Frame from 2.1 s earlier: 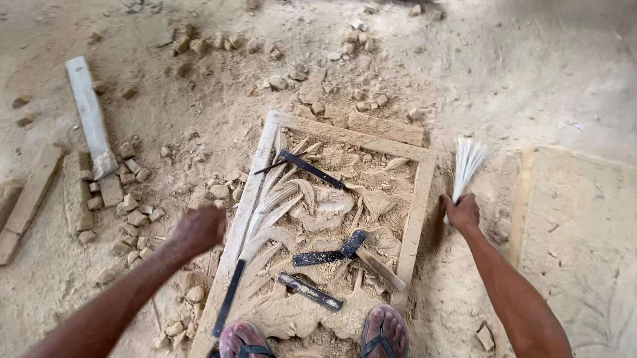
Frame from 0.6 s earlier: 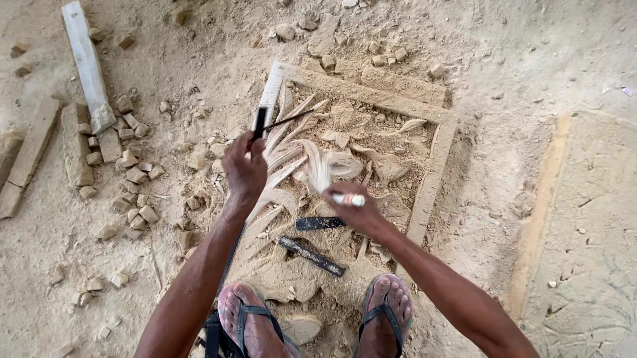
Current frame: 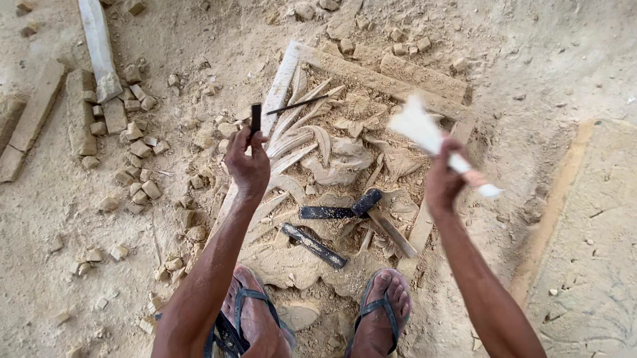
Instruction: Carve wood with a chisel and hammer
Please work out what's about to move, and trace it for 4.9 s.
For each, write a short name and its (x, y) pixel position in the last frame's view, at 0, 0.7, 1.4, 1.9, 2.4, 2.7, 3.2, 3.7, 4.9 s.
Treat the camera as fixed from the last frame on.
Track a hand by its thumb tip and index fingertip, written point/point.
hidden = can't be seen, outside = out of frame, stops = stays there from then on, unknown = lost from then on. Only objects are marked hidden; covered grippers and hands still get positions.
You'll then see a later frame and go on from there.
white straw hand brush: (441, 145) (530, 157) stops
hammer with wooden handle: (382, 218) (382, 218) (376, 216) (379, 213) (422, 234) (422, 227) (424, 223) (504, 200) (467, 194)
long flat black chisel: (255, 125) (321, 160) (340, 130) (358, 112) (324, 130) stops
dark steel gouge with shiny tip: (314, 246) (314, 246) (314, 246) (314, 246) (314, 246) (315, 244) (314, 238) (401, 167) (403, 154)
left hand: (254, 132)/(254, 127) (326, 162)/(325, 163) (345, 105)/(358, 115) (361, 109)/(363, 122) (347, 230)/(356, 223) (345, 266)/(351, 247) (351, 252)/(348, 246) (445, 185)/(423, 184) (432, 163)/(431, 156)
right hand: (446, 137)/(441, 138) (404, 262)/(419, 251) (382, 240)/(393, 231) (373, 212)/(382, 234) (408, 237)/(410, 242) (403, 234)/(406, 242) (408, 234)/(412, 240) (478, 209)/(477, 227) (478, 201)/(452, 217)

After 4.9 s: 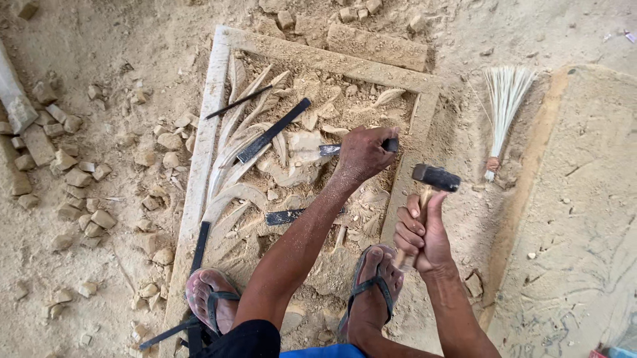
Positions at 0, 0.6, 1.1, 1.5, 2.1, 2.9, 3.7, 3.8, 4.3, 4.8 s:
hammer with wooden handle: (426, 197) (449, 201) (446, 183) (458, 188) (403, 183) (421, 188) (391, 174) (387, 168) (380, 164) (431, 184)
dark steel gouge with shiny tip: (359, 147) (360, 158) (351, 153) (344, 155) (337, 156) (334, 155) (329, 154) (329, 154) (325, 152) (364, 148)
left hand: (395, 149)/(393, 142) (395, 168)/(395, 159) (385, 152)/(380, 151) (378, 157)/(373, 154) (376, 163)/(369, 160) (367, 158)/(361, 155) (360, 157)/(358, 151) (362, 160)/(360, 154) (356, 157)/(355, 151) (400, 150)/(393, 149)
right hand: (444, 192)/(418, 214) (451, 200)/(429, 214) (449, 182)/(418, 196) (459, 185)/(425, 194) (406, 177)/(386, 203) (425, 184)/(396, 190) (390, 167)/(369, 189) (388, 165)/(376, 192) (381, 159)/(369, 181) (423, 178)/(413, 198)

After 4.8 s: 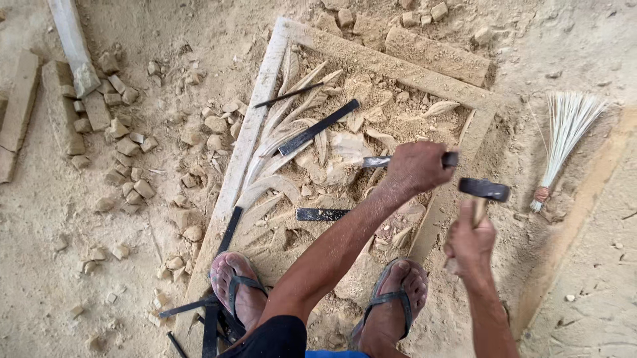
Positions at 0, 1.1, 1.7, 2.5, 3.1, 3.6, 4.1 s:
hammer with wooden handle: (478, 208) (508, 142) (455, 170) (554, 216) (624, 219) (629, 234) (566, 227)
dark steel gouge with shiny tip: (411, 160) (386, 151) (399, 171) (412, 166) (406, 165) stops
left hand: (448, 167)/(439, 165) (421, 149)/(414, 144) (438, 177)/(432, 173) (450, 162)/(437, 171) (442, 162)/(429, 170) (445, 172)/(441, 164) (432, 170)/(433, 163)
right hand: (469, 200)/(455, 219) (513, 136)/(482, 153) (453, 166)/(436, 191) (545, 215)/(519, 233) (625, 232)/(556, 227) (636, 235)/(570, 228) (573, 221)/(524, 206)

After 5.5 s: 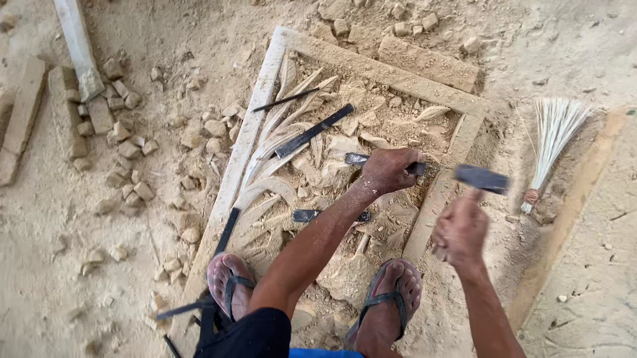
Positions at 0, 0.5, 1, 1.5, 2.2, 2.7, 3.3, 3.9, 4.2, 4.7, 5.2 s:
hammer with wooden handle: (473, 197) (489, 215) (449, 184) (441, 182) (564, 151) (524, 150) (471, 139) (444, 144) (439, 151) (420, 167) (437, 178)
dark steel gouge with shiny tip: (385, 164) (383, 163) (372, 160) (381, 171) (398, 148) (394, 151) (381, 148) (369, 150) (368, 152) (363, 155) (365, 159)
left hand: (417, 169)/(414, 166) (414, 170)/(413, 165) (404, 164)/(402, 160) (415, 178)/(416, 171) (435, 130)/(426, 146) (430, 146)/(423, 146) (413, 146)/(412, 137) (400, 148)/(399, 143) (398, 153)/(398, 144) (400, 158)/(400, 149) (400, 161)/(395, 157)
right hand: (481, 190)/(446, 216) (494, 209)/(456, 211) (452, 179)/(427, 202) (443, 180)/(422, 198) (595, 145)/(550, 160) (534, 147)/(497, 167) (475, 136)/(454, 161) (450, 134)/(430, 167) (444, 147)/(424, 175) (422, 161)/(407, 189) (442, 171)/(411, 187)

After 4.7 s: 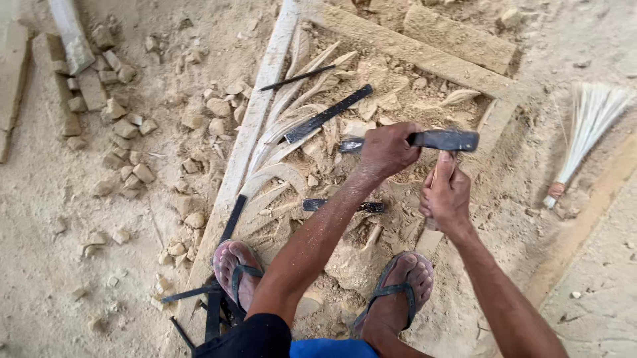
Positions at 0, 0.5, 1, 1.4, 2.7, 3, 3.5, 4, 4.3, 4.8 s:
white straw hand brush: (579, 143) (579, 143) (579, 143) (579, 143) (579, 143) (579, 143) (579, 143) (593, 147) (582, 141) (374, 173)
hammer with wooden handle: (444, 162) (463, 175) (439, 179) (490, 205) (460, 180) (440, 178) (507, 237) (483, 247) stops
long flat black chisel: (328, 113) (328, 113) (328, 113) (328, 113) (328, 113) (328, 113) (328, 113) (306, 70) (282, 85) (282, 85)
dark steel gouge with shiny tip: (378, 142) (381, 147) (378, 151) (408, 158) (379, 151) (376, 152) (280, 117) (269, 110) (234, 93) (234, 93)
left hand: (418, 147)/(418, 137) (417, 150)/(413, 146) (413, 156)/(412, 151) (446, 167)/(448, 163) (414, 155)/(411, 151) (409, 158)/(410, 155) (339, 102)/(322, 103) (310, 85)/(298, 82) (287, 102)/(262, 54) (250, 152)/(256, 144)
right hand: (446, 154)/(426, 184) (467, 167)/(431, 181) (438, 175)/(415, 194) (495, 200)/(461, 214) (460, 178)/(427, 191) (436, 175)/(415, 195) (508, 231)/(489, 252) (557, 181)/(577, 178) (578, 171)/(584, 147) (371, 173)/(371, 163)

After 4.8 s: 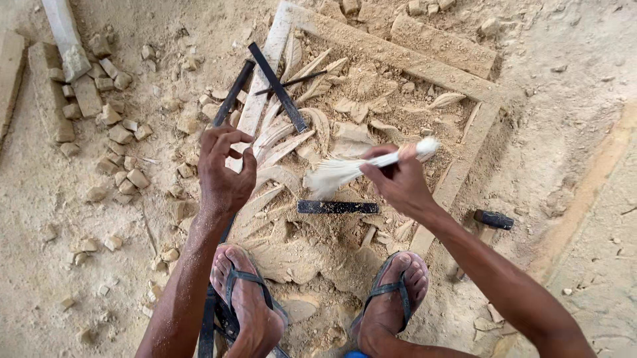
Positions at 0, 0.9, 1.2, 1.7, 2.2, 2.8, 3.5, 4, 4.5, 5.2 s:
white straw hand brush: (368, 167) (352, 138) (359, 128) (410, 87) (400, 46) stops
hammer with wooden handle: (485, 234) (485, 234) (485, 234) (485, 234) (487, 235) (492, 231) (495, 228) (497, 231) (534, 216) (485, 216)
long flat black chisel: (278, 87) (278, 87) (278, 87) (278, 87) (278, 87) (284, 88) (280, 179) stops
narrow flat black chisel: (227, 229) (227, 229) (227, 229) (227, 229) (227, 229) (227, 229) (227, 229) (217, 218) (216, 161) hidden
left hand: (246, 149)/(252, 141) (205, 179)/(222, 181) (210, 179)/(227, 180) (221, 164)/(237, 164) (236, 112)/(224, 106) (260, 41)/(259, 47) (248, 187)/(230, 197) (228, 201)/(219, 206) (191, 120)/(200, 122) (272, 179)/(264, 171)
right hand: (365, 168)/(365, 158) (350, 144)/(341, 144) (358, 132)/(350, 127) (417, 81)/(419, 81) (467, 242)/(486, 255) (480, 238)/(487, 243) (478, 233)/(486, 237) (485, 232)/(488, 236) (517, 216)/(532, 224) (470, 222)/(475, 228)

